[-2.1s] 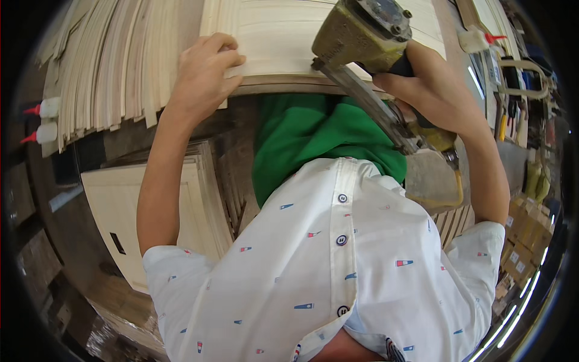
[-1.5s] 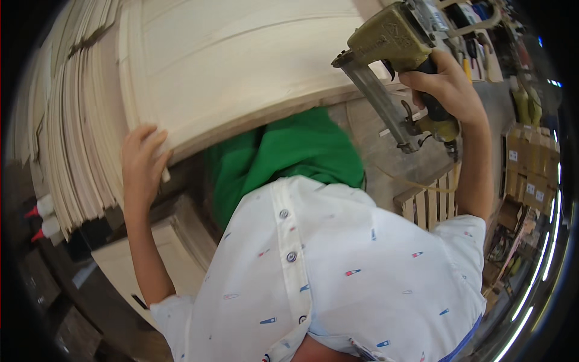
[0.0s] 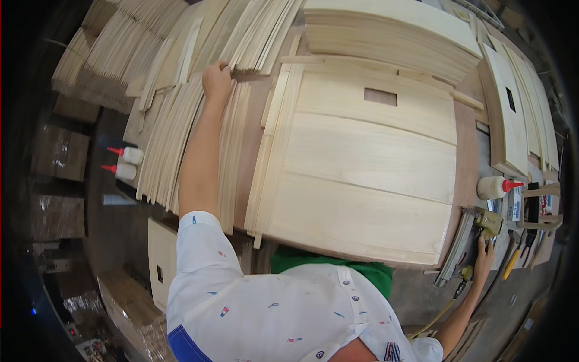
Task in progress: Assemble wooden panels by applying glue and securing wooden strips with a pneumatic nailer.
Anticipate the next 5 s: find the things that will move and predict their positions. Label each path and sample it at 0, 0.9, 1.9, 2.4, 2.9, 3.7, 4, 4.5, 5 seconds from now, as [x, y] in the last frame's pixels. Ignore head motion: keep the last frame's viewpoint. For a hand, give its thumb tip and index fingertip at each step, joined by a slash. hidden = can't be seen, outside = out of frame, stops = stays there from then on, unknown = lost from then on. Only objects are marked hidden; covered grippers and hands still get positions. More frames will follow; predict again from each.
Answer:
thin wooden strip: hidden [235, 31] [466, 182] [460, 174] [454, 181] [448, 185] [449, 183] stops
left hand: [228, 66]/[224, 62] [226, 75]/[224, 72] [439, 212]/[449, 195] [463, 178]/[470, 164] [455, 173]/[461, 162] [453, 169]/[456, 156] stops
right hand: [484, 238]/[488, 237] [480, 237]/[486, 237] [448, 244]/[467, 229] [450, 220]/[466, 206] [445, 217]/[459, 202] [438, 206]/[449, 201] [440, 204]/[450, 198] [479, 230]/[495, 229] [480, 237]/[489, 231]

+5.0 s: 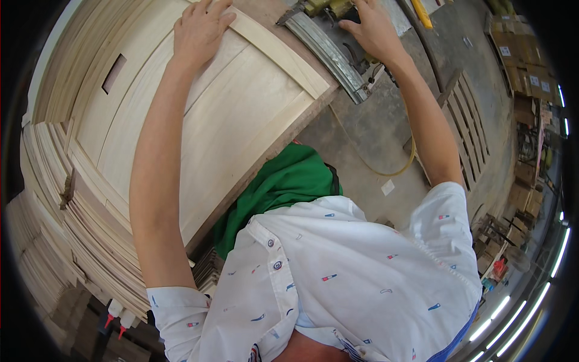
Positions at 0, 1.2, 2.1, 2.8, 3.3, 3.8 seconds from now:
olive-green pneumatic nailer: [346, 20] [344, 13] [344, 13] outside outside outside
left hand: [231, 15]/outside [225, 3]/outside stops
right hand: [345, 19]/[350, 6] [297, 81]/[300, 60] [358, 6]/outside outside outside outside

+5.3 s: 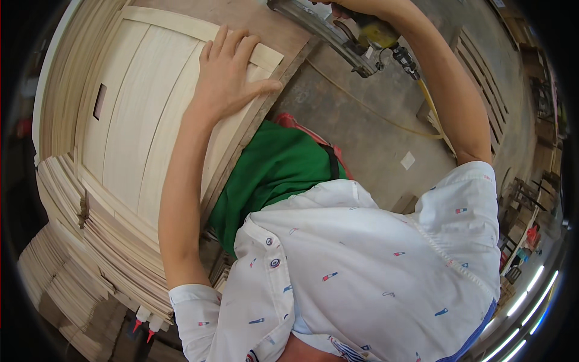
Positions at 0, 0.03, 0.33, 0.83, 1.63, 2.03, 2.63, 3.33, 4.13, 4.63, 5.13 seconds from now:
olive-green pneumatic nailer: [339, 18] [339, 18] [343, 19] [340, 10] [333, 45] [333, 28] outside outside outside outside outside
left hand: [272, 73]/[259, 38] [273, 75]/[259, 38] [273, 72]/[259, 38] [274, 72]/[261, 37] [280, 70]/[267, 37] [272, 76]/[249, 38] [129, 150]/[111, 150] [129, 149]/[110, 151] [127, 147]/[109, 150] stops
right hand: outside outside outside [340, 14]/[347, 14] [330, 61]/[350, 52] [334, 50]/[346, 43] outside outside outside outside [241, 5]/outside

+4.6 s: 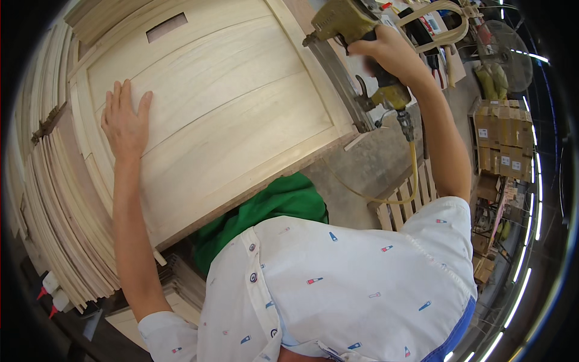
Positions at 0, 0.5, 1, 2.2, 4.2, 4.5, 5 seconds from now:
olive-green pneumatic nailer: [357, 41] [375, 71] [385, 98] [393, 74] stops
framed wooden panel with slot: [217, 95] [217, 95] [217, 95] [217, 95] [217, 95] [217, 95] [204, 109]
thin wooden strip: [308, 56] [308, 56] [308, 56] [308, 56] [308, 56] [308, 56] [298, 38]
left hand: [147, 95]/[125, 81] [147, 93]/[124, 80] [143, 92]/[122, 79] [154, 105]/[168, 98] [186, 226]/[174, 216] [187, 226]/[173, 215] [191, 227]/[178, 217]
right hand: [350, 48]/[355, 50] [369, 84]/[373, 86] [381, 112]/[387, 112] [488, 129]/[483, 113] [427, 22]/[419, 11] [350, 84]/[347, 73] [338, 92]/[341, 86]

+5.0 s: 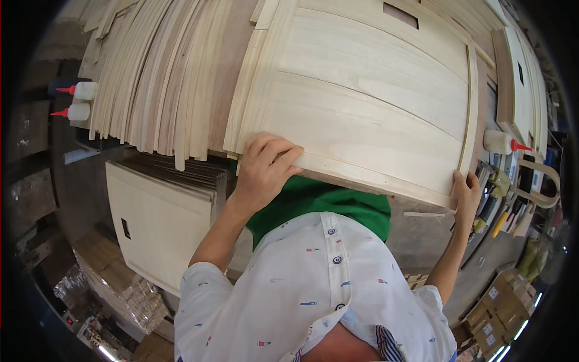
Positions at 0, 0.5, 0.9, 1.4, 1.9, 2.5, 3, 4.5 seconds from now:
framed wooden panel with slot: [371, 95] [370, 88] [373, 86] [312, 61] [157, 225] [174, 240] [172, 243] [166, 242]
thin wooden strip: [471, 118] [477, 117] [484, 138] [468, 46] [131, 225] [156, 204] [163, 200] [154, 183]
left hand: [296, 169]/[299, 151] [260, 71]/[247, 61] [259, 70]/[260, 67] [162, 167]/[163, 156] [154, 296]/[155, 293] [182, 290]/[179, 294] [187, 292]/[195, 296] [195, 307]/[199, 294]
right hand: [458, 173]/[460, 170] [468, 171]/[468, 165] [464, 174]/[466, 168] [459, 133]/[464, 119] [154, 184]/[159, 164] [191, 198]/[183, 180] [214, 199]/[181, 185] [216, 197]/[212, 178]

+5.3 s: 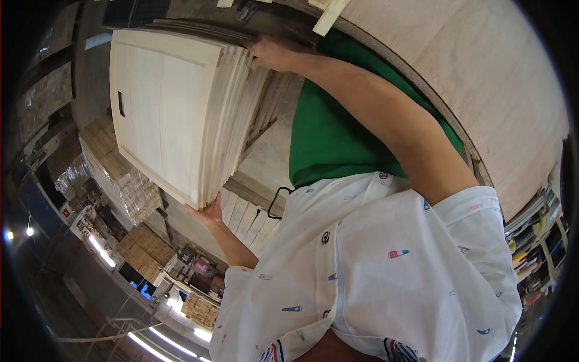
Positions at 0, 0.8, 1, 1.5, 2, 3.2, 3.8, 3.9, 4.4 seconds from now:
framed wooden panel with slot: [163, 113] [102, 22] stops
left hand: [182, 205]/[191, 194] [162, 189]/[156, 184] [210, 63]/[205, 48] [482, 29]/[490, 28] [481, 26]/[489, 26] unknown
right hand: [252, 66]/[247, 50] [303, 88]/[300, 82] [383, 105]/[377, 98] unknown

